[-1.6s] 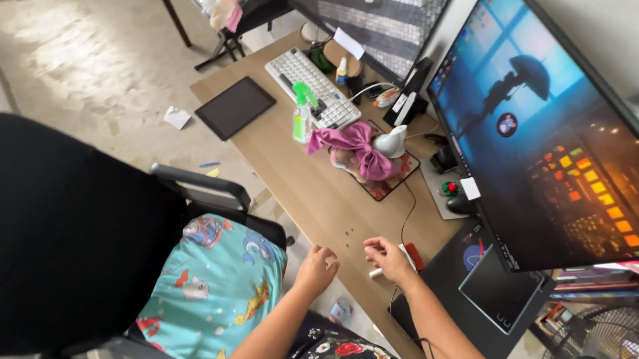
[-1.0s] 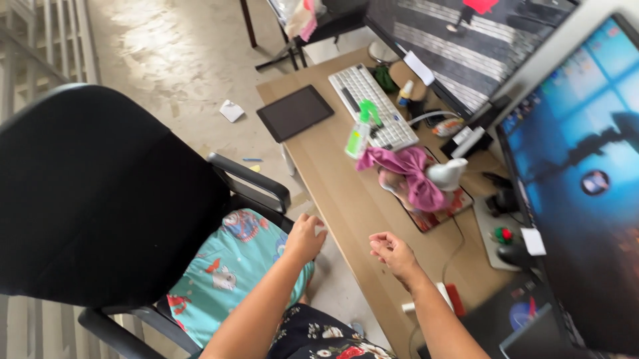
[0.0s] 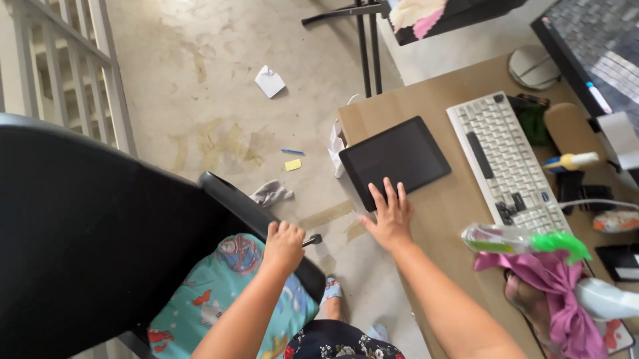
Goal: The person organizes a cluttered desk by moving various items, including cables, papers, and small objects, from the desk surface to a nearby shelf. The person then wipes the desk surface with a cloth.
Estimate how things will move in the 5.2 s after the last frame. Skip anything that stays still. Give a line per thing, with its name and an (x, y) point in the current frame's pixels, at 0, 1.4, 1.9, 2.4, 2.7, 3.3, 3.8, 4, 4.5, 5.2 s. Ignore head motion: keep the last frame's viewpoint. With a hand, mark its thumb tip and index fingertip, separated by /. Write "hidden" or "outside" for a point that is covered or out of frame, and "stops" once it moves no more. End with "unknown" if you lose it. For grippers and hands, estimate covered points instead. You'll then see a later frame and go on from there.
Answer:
black tablet: (395, 163) (395, 163) (395, 163) (395, 163) (395, 163) (397, 162) (420, 147) (453, 146) (522, 102) outside
gray cleaning cloth: (271, 193) (271, 193) (262, 193) (321, 165) (372, 165) (459, 203) (471, 159) (483, 119) (607, 79) outside
black office chair with teal cushion: (155, 269) (218, 217) (218, 217) (218, 217) (218, 217) (218, 217) hidden hidden hidden hidden
left hand: (297, 246)/(299, 241) (282, 201)/(279, 199) (282, 192)/(279, 191) (309, 160)/(305, 157) (366, 171)/(366, 168) (360, 171)/(350, 180) (396, 151)/(391, 152) (423, 130)/(427, 116) (476, 52)/(489, 68) (554, 22)/(572, 55)

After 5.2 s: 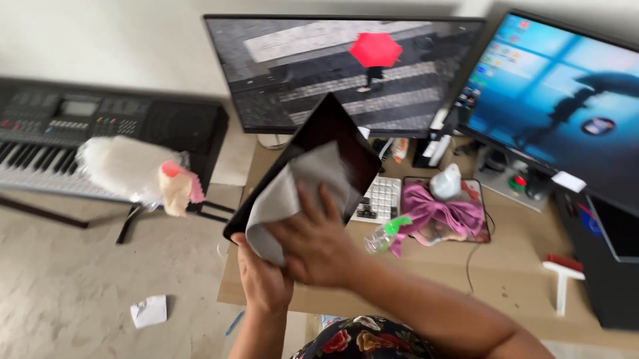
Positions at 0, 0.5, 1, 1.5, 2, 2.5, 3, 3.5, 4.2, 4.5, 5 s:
black tablet: (305, 179) (372, 203) (506, 256) (522, 280) (482, 275) (471, 271) (475, 266) stops
gray cleaning cloth: (298, 199) (488, 177) (624, 274) outside outside (623, 282) (600, 271) outside (623, 266) outside outside
small gray-edged drawing tablet: (617, 227) (617, 227) (617, 227) (617, 227) (617, 227) (617, 227) (617, 227) (626, 231) (585, 226) (605, 218) (585, 229)
left hand: (231, 240)/(261, 212) (306, 231)/(310, 224) (479, 233)/(462, 238) (496, 243)/(487, 256) (456, 243)/(437, 253) (453, 249)/(421, 242) (544, 256)/(529, 243) (607, 230)/(586, 234) (564, 232)/(557, 214) (583, 203)/(584, 214) (560, 217)/(559, 225)
right hand: (283, 258)/(268, 219) (480, 171)/(464, 183) (624, 261)/(594, 266) outside (621, 305)/(634, 296) (596, 302)/(605, 287) (570, 290)/(577, 274) outside (592, 279)/(600, 255) (553, 222)/(549, 223) (635, 229)/outside

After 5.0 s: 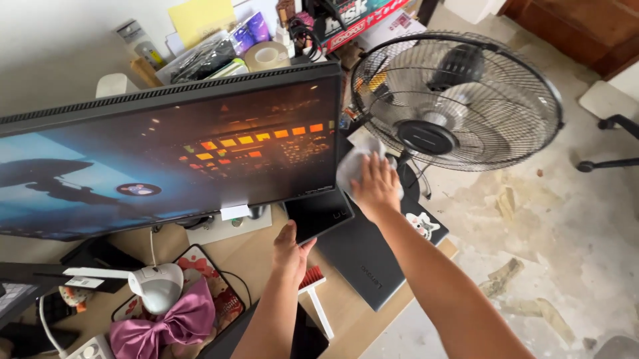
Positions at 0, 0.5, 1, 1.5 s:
gray cleaning cloth: (365, 170) (418, 222) (430, 242) (439, 295)
small gray-edged drawing tablet: (318, 212) (327, 213) (323, 209) (332, 227)
black laptop with stickers: (364, 237) (364, 237) (362, 241) (361, 266)
left hand: (289, 223)/(298, 226) (323, 235)/(304, 239) (301, 225)/(297, 234) (318, 252)/(308, 244)
right hand: (351, 180)/(365, 157) (420, 226)/(436, 215) (426, 233)/(435, 239) (440, 285)/(446, 291)

